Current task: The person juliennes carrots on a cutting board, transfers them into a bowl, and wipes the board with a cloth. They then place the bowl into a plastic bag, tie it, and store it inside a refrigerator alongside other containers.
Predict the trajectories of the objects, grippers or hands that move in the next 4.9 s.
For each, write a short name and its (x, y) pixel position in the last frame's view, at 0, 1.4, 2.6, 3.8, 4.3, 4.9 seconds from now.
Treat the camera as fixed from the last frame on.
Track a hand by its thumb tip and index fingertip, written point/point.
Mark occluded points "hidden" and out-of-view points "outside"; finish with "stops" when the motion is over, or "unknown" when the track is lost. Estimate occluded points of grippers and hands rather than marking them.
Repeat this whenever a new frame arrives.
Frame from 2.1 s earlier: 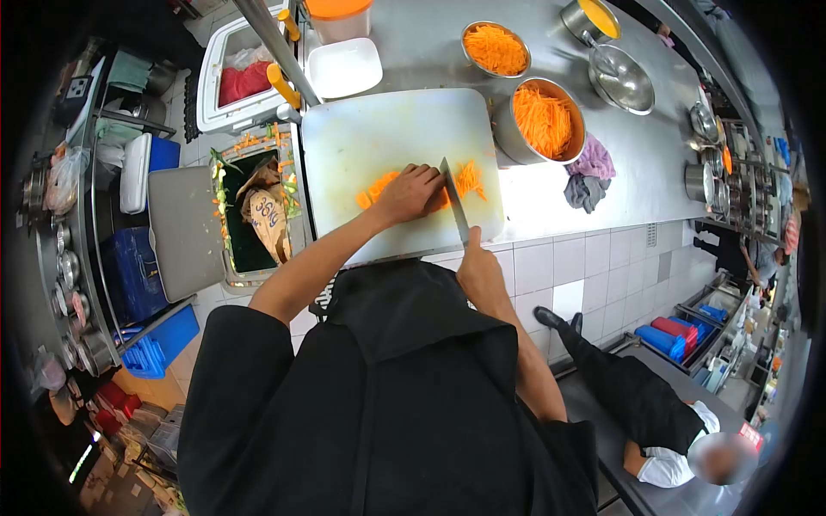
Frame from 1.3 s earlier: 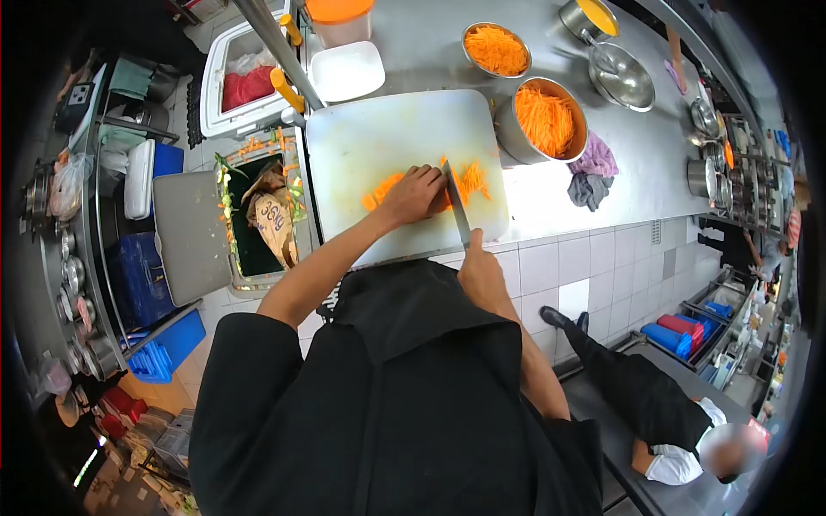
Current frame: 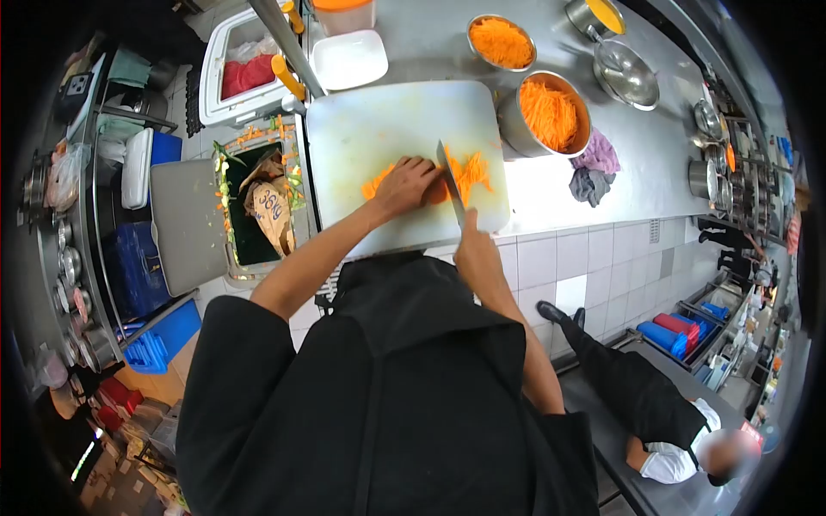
steel cleaver: (453, 188) (445, 186) (438, 181) (438, 187) (436, 185) (437, 192)
left hand: (428, 183)/(440, 168) (425, 186)/(434, 168) (421, 183)/(429, 169) (419, 180)/(424, 167) (415, 185)/(422, 169) (416, 177)/(420, 162)
right hand: (469, 240)/(471, 216) (458, 241)/(465, 218) (447, 227)/(452, 207) (453, 246)/(459, 221) stops

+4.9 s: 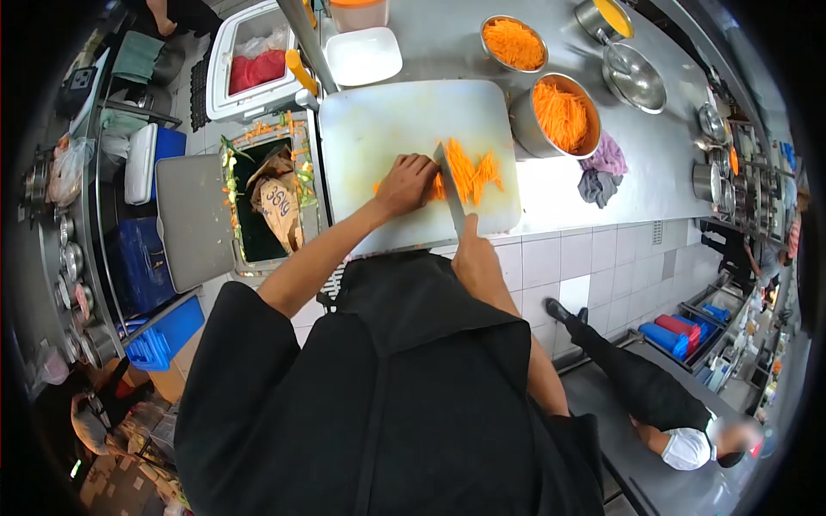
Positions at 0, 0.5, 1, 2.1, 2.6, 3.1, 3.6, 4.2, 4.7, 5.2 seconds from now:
steel cleaver: (452, 191) (445, 184) (442, 185) (437, 183) (435, 186) (436, 195) (429, 184) stops
left hand: (430, 175)/(435, 160) (420, 181)/(429, 167) (419, 185)/(431, 166) (419, 186)/(426, 166) (418, 185)/(423, 169) (412, 183)/(418, 167) (401, 137)/(398, 126) (406, 139)/(403, 131) (412, 171)/(404, 165) (410, 179)/(415, 171)
right hand: (464, 244)/(471, 220) (458, 232)/(462, 211) (453, 235)/(459, 213) (450, 233)/(457, 204) (448, 243)/(453, 223) (452, 243)/(456, 221) (443, 230)/(447, 213) (445, 229)/(450, 213) stops

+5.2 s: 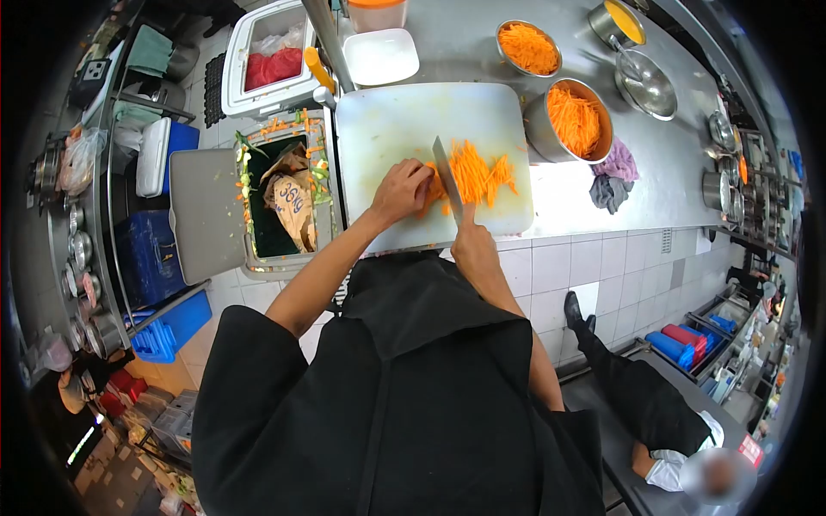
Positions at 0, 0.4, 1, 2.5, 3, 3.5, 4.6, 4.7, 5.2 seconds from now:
steel cleaver: (449, 182) (446, 186) (439, 178) (440, 185) (462, 196) (460, 205) (459, 185) stops
left hand: (425, 179)/(430, 171) (425, 182)/(433, 167) (424, 183)/(429, 168) (414, 181)/(422, 168) (419, 173)/(421, 162) (410, 150)/(408, 142) (433, 169)/(442, 166) stops
right hand: (462, 231)/(469, 212) (460, 236)/(463, 212) (454, 226)/(458, 203) (460, 237)/(463, 215) (473, 241)/(483, 232) (473, 244)/(482, 234) (467, 236)/(475, 219) (465, 229)/(474, 213) (463, 228)/(474, 213)

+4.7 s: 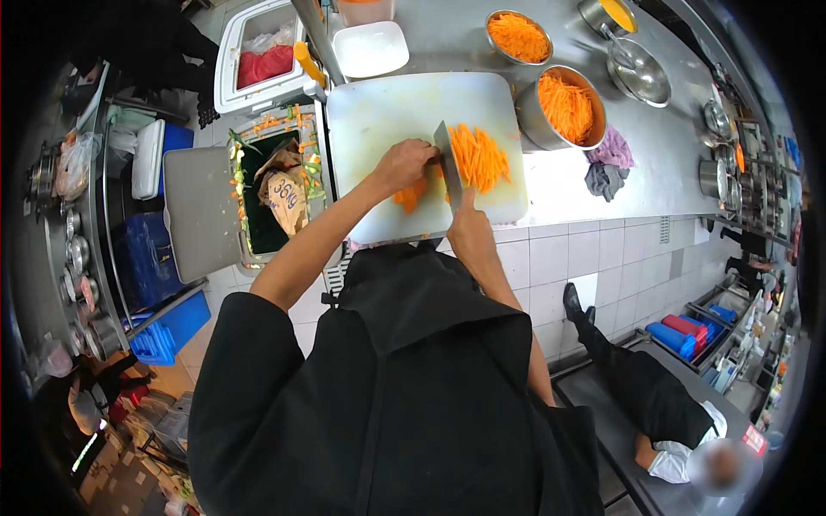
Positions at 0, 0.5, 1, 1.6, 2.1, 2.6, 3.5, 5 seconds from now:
steel cleaver: (450, 168) (448, 170) (482, 162) (499, 167) (438, 172) (428, 174) (422, 171) (421, 178)
stack of carrot slices: (409, 193) (409, 193) (409, 193) (409, 193) (410, 183) (408, 183) (408, 184) (398, 176)
left hand: (424, 158)/(433, 156) (423, 155)/(429, 154) (444, 142)/(443, 141) (428, 102)/(473, 135) (410, 172)/(409, 167) (408, 178)/(413, 166) (405, 176)/(410, 162) (406, 186)/(390, 153)
right hand: (458, 217)/(467, 200) (456, 217)/(467, 201) (480, 192)/(490, 178) (500, 186)/(502, 182) (452, 213)/(458, 203) (447, 226)/(448, 204) stops

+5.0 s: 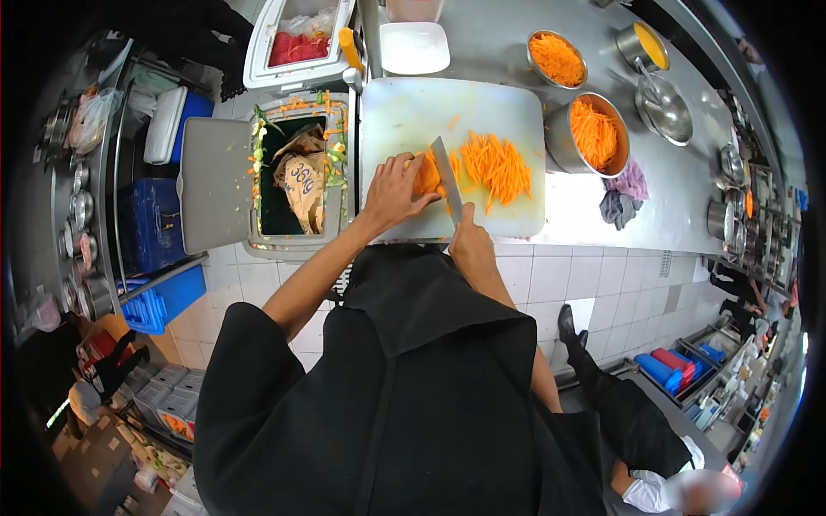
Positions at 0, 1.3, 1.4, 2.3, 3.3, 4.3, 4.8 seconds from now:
steel cleaver: (448, 182) (440, 176) (441, 169) (432, 163) (432, 172) (427, 184) (424, 179)
left hand: (432, 187)/(421, 153) (422, 167)/(429, 157) (422, 170)/(430, 158) (418, 172)/(424, 160) (415, 175)/(421, 165) (408, 174)/(415, 167) (401, 170)/(411, 165)
right hand: (462, 229)/(469, 210) (457, 225)/(460, 205) (457, 222)/(461, 200) (450, 216)/(454, 194) (447, 225)/(452, 201) (436, 239)/(442, 220) (434, 229)/(440, 209)

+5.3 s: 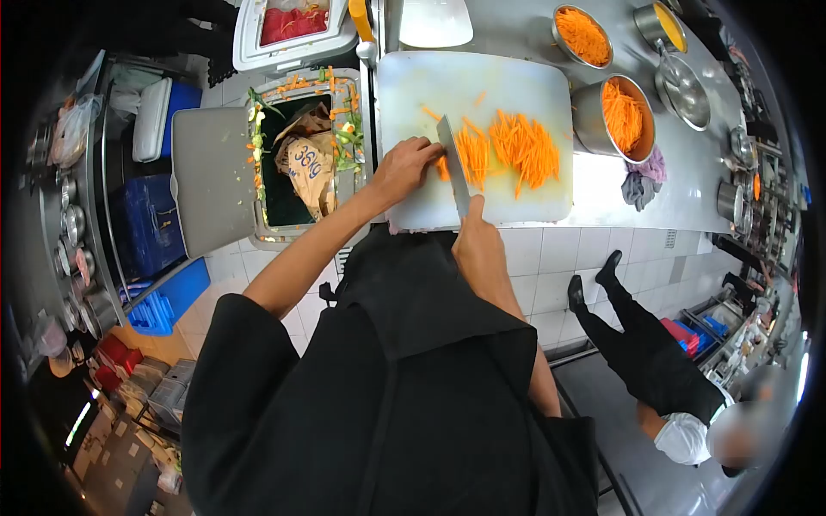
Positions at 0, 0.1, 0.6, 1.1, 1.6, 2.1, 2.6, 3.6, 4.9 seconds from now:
steel cleaver: (454, 168) (449, 163) (448, 166) (448, 163) (445, 165) (462, 164) (447, 167) (450, 172) (549, 185)
pile of julienned carrot: (519, 148) (519, 148) (519, 148) (519, 148) (519, 148) (519, 148) (519, 148) (511, 149) (497, 152)
left hand: (427, 159)/(440, 147) (427, 163)/(440, 152) (428, 156)/(434, 148) (428, 156)/(430, 149) (424, 157)/(425, 149) (421, 164)/(427, 158) (417, 157)/(425, 152) (416, 148)/(416, 144) (476, 110)/(545, 140)
right hand: (465, 223)/(471, 202) (460, 224)/(467, 203) (459, 218)/(466, 196) (456, 217)/(465, 199) (447, 211)/(462, 196) (471, 207)/(483, 194) (463, 216)/(473, 200) (465, 211)/(478, 195) (557, 211)/(553, 199)

